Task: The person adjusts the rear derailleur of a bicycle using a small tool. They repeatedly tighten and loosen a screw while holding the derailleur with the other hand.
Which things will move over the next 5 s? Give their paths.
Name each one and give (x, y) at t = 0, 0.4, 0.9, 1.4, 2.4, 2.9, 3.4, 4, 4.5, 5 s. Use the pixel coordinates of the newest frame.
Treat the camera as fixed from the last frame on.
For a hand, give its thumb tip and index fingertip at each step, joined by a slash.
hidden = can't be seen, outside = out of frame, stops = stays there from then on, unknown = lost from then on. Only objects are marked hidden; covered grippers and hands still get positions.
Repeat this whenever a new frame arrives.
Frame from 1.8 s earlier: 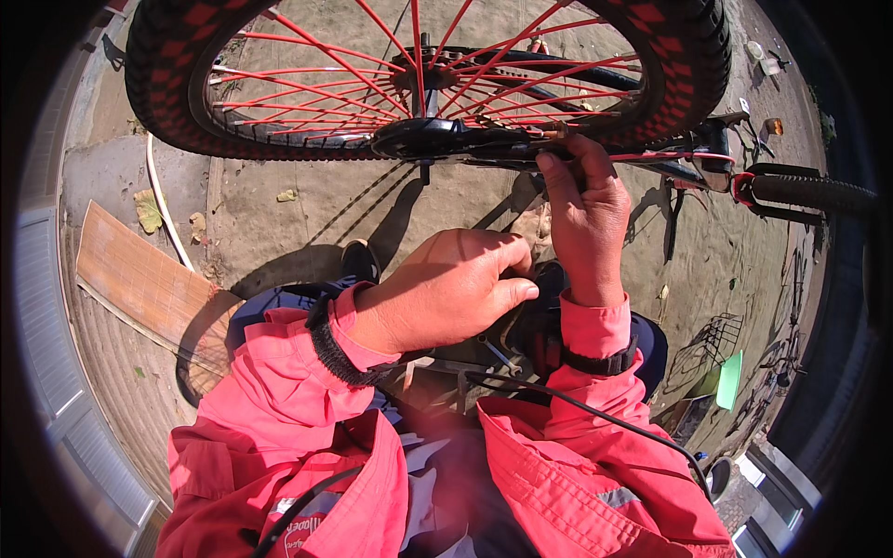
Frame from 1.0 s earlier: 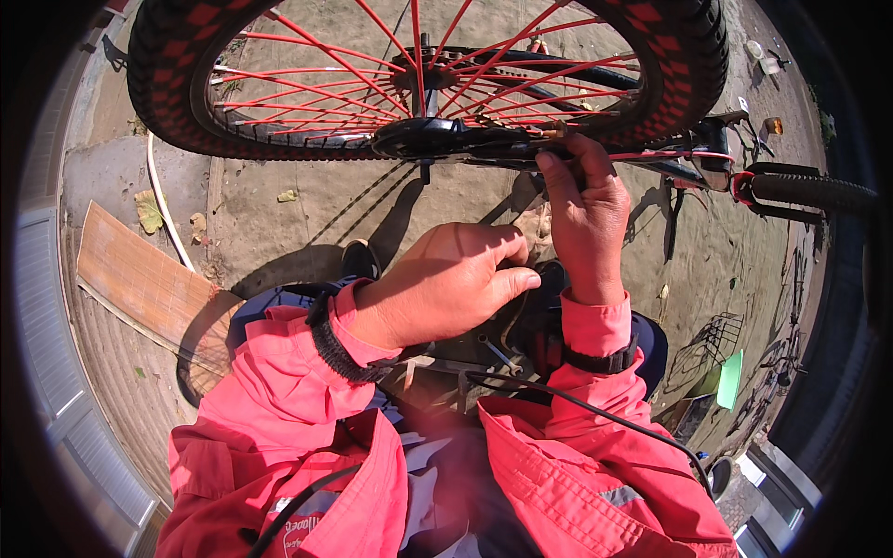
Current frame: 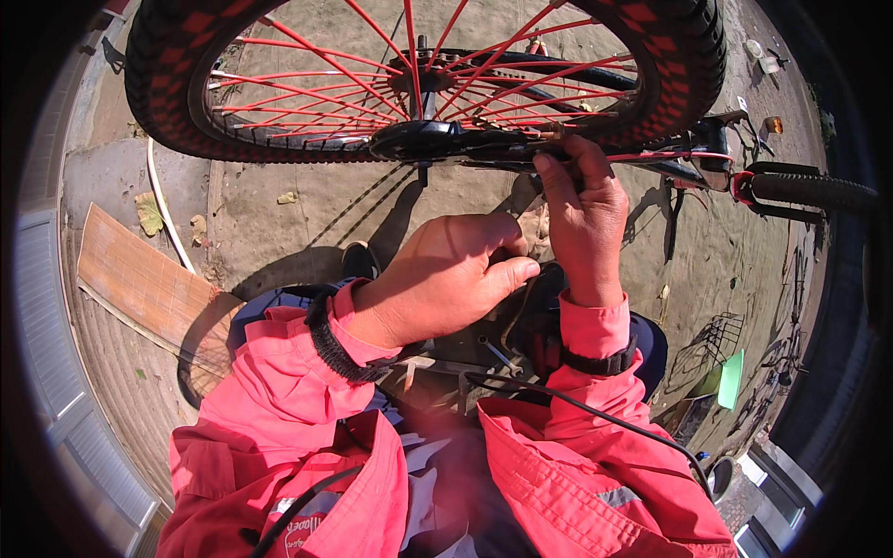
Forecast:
small thin metal tool: hidden hidden hidden hidden hidden hidden hidden (486, 153) (528, 146) hidden
left hand: (528, 266)/(513, 254) (519, 236)/(509, 230) (514, 231)/(503, 217) (509, 212)/(503, 205) (522, 153)/(529, 142) (523, 151)/(525, 140) (508, 157)/(508, 143) (487, 162)/(484, 148) (510, 156)/(514, 136) (532, 152)/(537, 141)

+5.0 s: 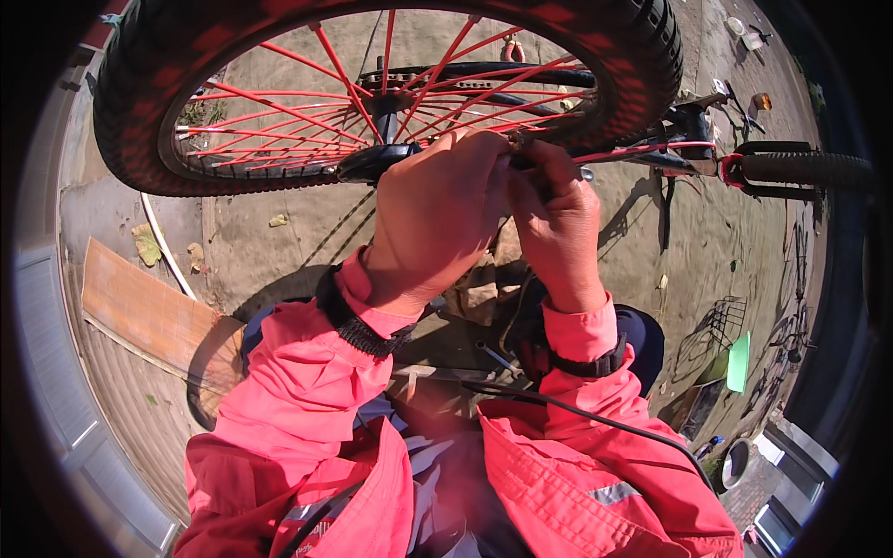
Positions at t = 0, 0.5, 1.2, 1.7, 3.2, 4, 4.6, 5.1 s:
left hand: (497, 164)/(500, 151) (492, 163)/(495, 147) (490, 163)/(491, 150) (485, 162)/(487, 148) (476, 142)/(480, 128) (480, 145)/(482, 133) (484, 140)/(490, 130) (483, 145)/(487, 137)
right hand: (500, 173)/(512, 146) (487, 179)/(496, 174) (495, 171)/(484, 164) (494, 170)/(485, 171) (490, 172)/(497, 166) (492, 170)/(503, 148) stops

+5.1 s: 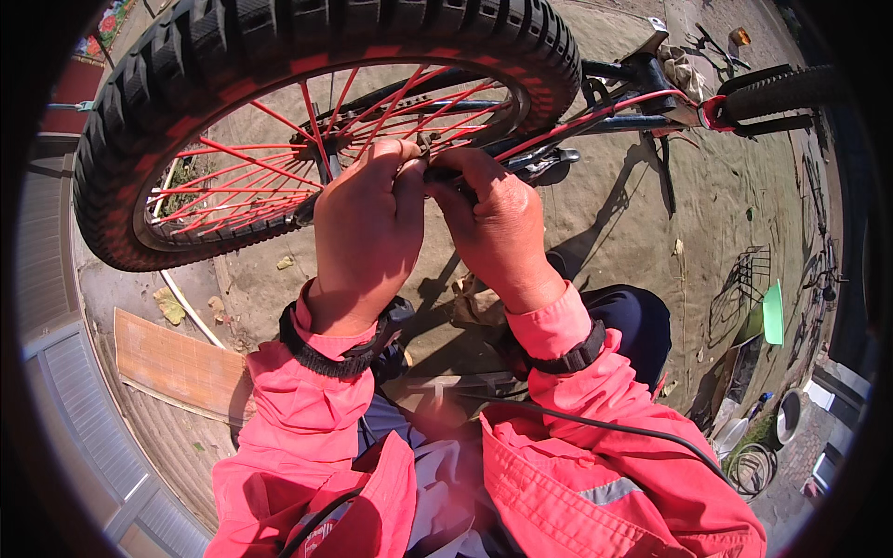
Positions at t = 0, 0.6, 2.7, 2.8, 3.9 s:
small thin metal tool: hidden hidden (429, 216) (431, 217) (457, 201)
left hand: (413, 165)/(417, 154) (418, 173)/(422, 159) (416, 220)/(420, 207) (418, 220)/(422, 207) (431, 205)/(443, 189)
right hand: (437, 183)/(439, 159) (432, 186)/(442, 164) (442, 186)/(448, 158) (442, 186)/(448, 158) (462, 206)/(452, 151)

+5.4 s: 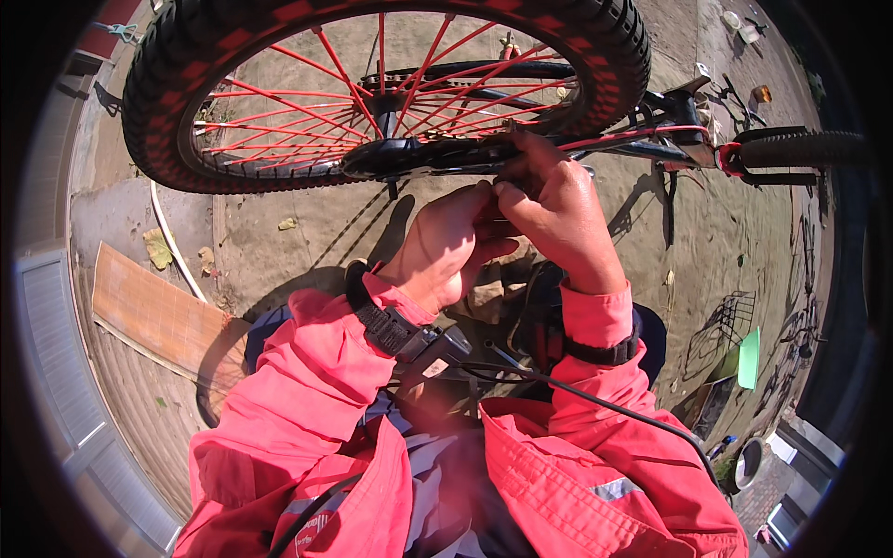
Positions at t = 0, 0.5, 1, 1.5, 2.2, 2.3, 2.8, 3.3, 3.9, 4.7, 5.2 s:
left hand: (491, 189)/(512, 186) (487, 186)/(515, 184) (494, 159)/(490, 139) (479, 157)/(483, 140) (477, 157)/(481, 140) (477, 158)/(482, 142) (483, 157)/(486, 142) (478, 162)/(484, 141) (478, 163)/(483, 143) (481, 161)/(481, 143) (477, 162)/(475, 143)
right hand: (503, 189)/(503, 140) (503, 187)/(503, 138) (503, 182)/(498, 139) (505, 183)/(496, 143) (532, 135)/(520, 120) (524, 130)/(513, 116) (517, 130)/(504, 119) (511, 127)/(498, 120) (511, 137)/(489, 119) (508, 136)/(487, 132) (515, 142)/(487, 134)

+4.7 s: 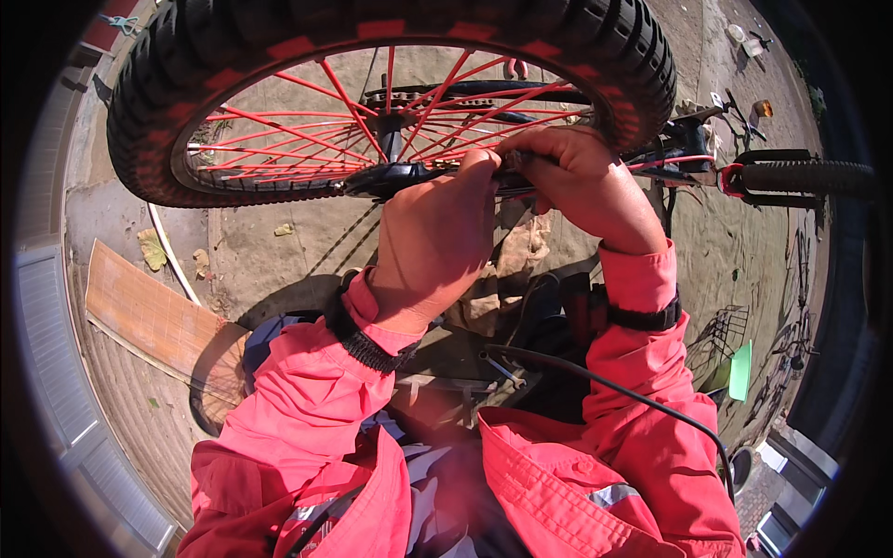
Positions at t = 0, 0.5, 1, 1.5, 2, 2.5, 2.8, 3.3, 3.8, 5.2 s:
left hand: (488, 188)/(489, 168) (484, 187)/(483, 168) (484, 192)/(480, 168) (497, 204)/(502, 209) (496, 199)/(515, 203) (496, 199)/(508, 204) (497, 199)/(508, 206) (493, 197)/(513, 222) (495, 197)/(505, 213) (492, 198)/(501, 213)
right hand: (516, 161)/(494, 155) (523, 168)/(494, 157) (524, 189)/(496, 161) (532, 192)/(497, 160) (535, 200)/(502, 173) (529, 203)/(516, 189) (519, 192)/(514, 192) (515, 182)/(509, 185) (516, 182)/(496, 172) (516, 180)/(500, 173)

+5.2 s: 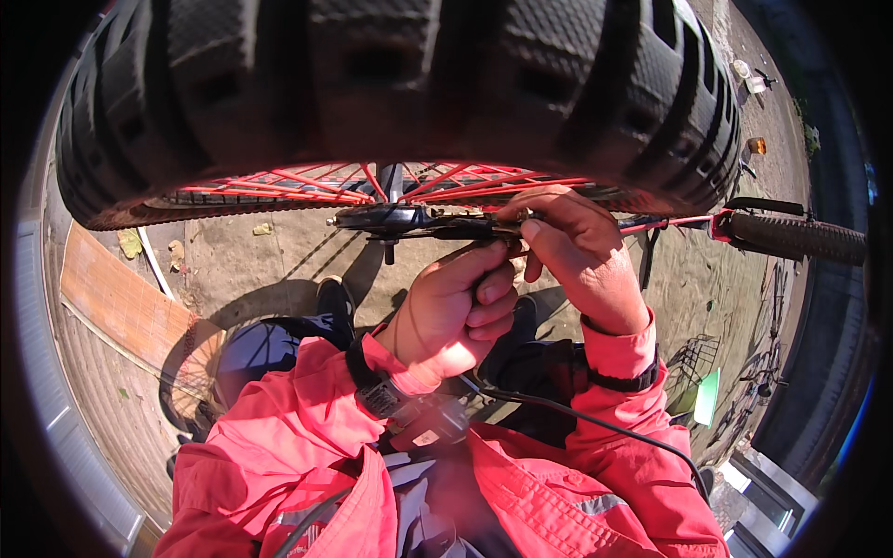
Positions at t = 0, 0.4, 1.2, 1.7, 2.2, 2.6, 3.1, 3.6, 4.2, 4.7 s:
small thin metal tool: (511, 237) (509, 237) (523, 251) (523, 253) (521, 252) (523, 252) (523, 253) hidden hidden (522, 252)
right hand: (524, 229)/(507, 218) (526, 230)/(507, 218) (527, 225)/(507, 214) (533, 229)/(512, 215) (535, 228)/(511, 219) (527, 223)/(509, 211) (526, 228)/(521, 227) (520, 236)/(523, 226) (529, 235)/(519, 231) (528, 227)/(512, 215)

